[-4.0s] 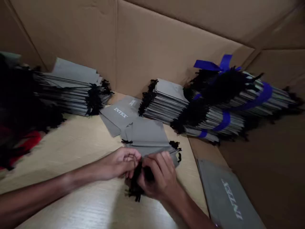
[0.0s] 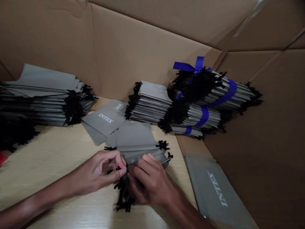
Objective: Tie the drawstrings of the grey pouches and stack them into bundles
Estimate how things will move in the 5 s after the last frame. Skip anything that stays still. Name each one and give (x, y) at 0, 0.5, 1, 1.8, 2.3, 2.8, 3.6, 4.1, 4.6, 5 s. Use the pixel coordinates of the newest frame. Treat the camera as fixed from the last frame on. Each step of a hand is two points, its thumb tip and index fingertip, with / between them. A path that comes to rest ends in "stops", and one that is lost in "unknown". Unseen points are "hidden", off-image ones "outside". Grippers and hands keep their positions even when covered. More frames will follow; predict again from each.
grey drawstring pouch: (140, 180) (139, 178) (136, 170) (141, 174) (139, 176) (135, 174) (136, 176) (141, 174) stops
left hand: (127, 170)/(121, 173) (126, 171)/(118, 175) (123, 165)/(124, 164) (117, 155)/(119, 164) (122, 170)/(127, 171) unknown
right hand: (130, 175)/(129, 179) (127, 174)/(129, 173) (121, 172)/(125, 172) (132, 170)/(132, 176) (130, 170)/(132, 175) (127, 168)/(131, 173) (129, 174)/(130, 183) (139, 169)/(137, 166) (136, 171)/(137, 164) (134, 173)/(140, 164)

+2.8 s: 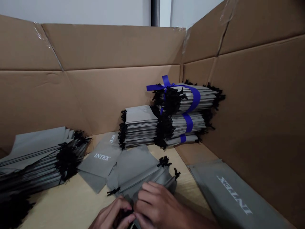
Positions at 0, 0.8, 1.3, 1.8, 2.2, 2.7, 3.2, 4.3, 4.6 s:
grey drawstring pouch: (145, 216) (146, 219) (150, 214) (151, 212) (151, 214) (152, 220) (149, 214) (148, 207) (144, 196)
right hand: (135, 211)/(141, 216) (137, 220)/outside (146, 208)/(143, 205) (145, 211)/(143, 202) (141, 217)/(146, 201) outside/(146, 218) (136, 227)/(143, 225) (139, 213)/(138, 214) (140, 204)/(140, 186)

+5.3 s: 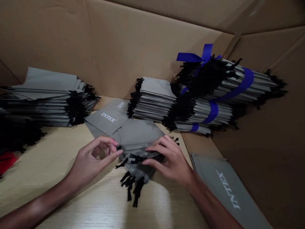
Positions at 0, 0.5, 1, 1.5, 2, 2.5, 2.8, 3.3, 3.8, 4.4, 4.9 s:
left hand: (121, 151)/(115, 147) (124, 153)/(115, 153) (120, 156)/(122, 155) (115, 150)/(113, 151) (118, 154)/(121, 152) (109, 137)/(110, 135) (113, 141)/(114, 140) (113, 144)/(118, 142) (116, 155)/(123, 154) (123, 155)/(122, 154) (122, 151)/(126, 150)
right hand: (142, 164)/(146, 153) (146, 165)/(145, 159) (148, 155)/(147, 158) (147, 156)/(146, 158) (137, 158)/(134, 157) (128, 158)/(126, 157) (127, 165)/(124, 161) (128, 162)/(125, 163) (130, 158)/(126, 159) (128, 156)/(129, 156) (131, 154)/(128, 153)

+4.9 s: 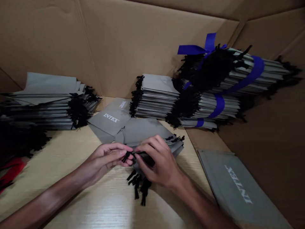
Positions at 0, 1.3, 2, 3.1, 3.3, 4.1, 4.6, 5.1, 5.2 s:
grey drawstring pouch: (150, 160) (146, 163) (147, 164) (148, 164) (147, 165) (147, 166) stops
left hand: (128, 151)/(132, 150) (131, 156)/(131, 155) (132, 159)/(132, 160) (129, 162)/(131, 170) (129, 164)/(129, 172) (131, 162)/(130, 163) (126, 174)/(126, 171) (131, 165)/(127, 168) (125, 156)/(120, 162)
right hand: (138, 154)/(134, 153) (135, 155)/(133, 158) (136, 159)/(132, 159) (138, 164)/(133, 163) (137, 164)/(132, 164) (137, 165)/(135, 163) (136, 172)/(131, 170) (136, 174)/(133, 172) (140, 171)/(136, 172)

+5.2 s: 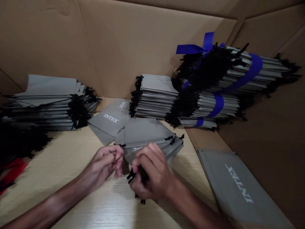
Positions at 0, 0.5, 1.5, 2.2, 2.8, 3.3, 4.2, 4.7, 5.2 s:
grey drawstring pouch: (145, 168) (142, 159) (143, 160) (141, 165) (143, 165) stops
left hand: (124, 155)/(120, 162) (119, 149)/(120, 147) (120, 149)/(121, 149) (128, 158)/(131, 163) (130, 156)/(126, 168) (132, 157)/(130, 165) (133, 157)/(131, 159) (133, 157)/(131, 160) (134, 156)/(135, 158)
right hand: (139, 171)/(135, 171) (144, 157)/(139, 157) (140, 156)/(134, 154) (132, 160)/(128, 158) (134, 160)/(128, 158) (133, 160)/(130, 159) (139, 157)/(144, 157) (139, 156)/(144, 158) (138, 157)/(145, 154)

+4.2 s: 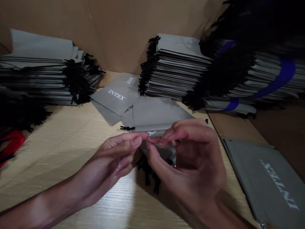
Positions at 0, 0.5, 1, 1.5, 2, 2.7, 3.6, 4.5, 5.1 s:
left hand: (145, 141)/(141, 143) (144, 141)/(141, 144) (147, 139)/(146, 142) (145, 143)/(142, 140) (143, 144)/(141, 140) (147, 143)/(146, 141) (148, 145)/(143, 148) (148, 145)/(145, 148) (147, 142)/(143, 140)
right hand: (154, 141)/(168, 144) (154, 140)/(167, 145) (153, 141)/(167, 140) (152, 142)/(167, 140) (152, 142)/(168, 144) (154, 145)/(168, 141) (152, 146)/(164, 142) (145, 146)/(147, 141) (147, 142)/(142, 142)

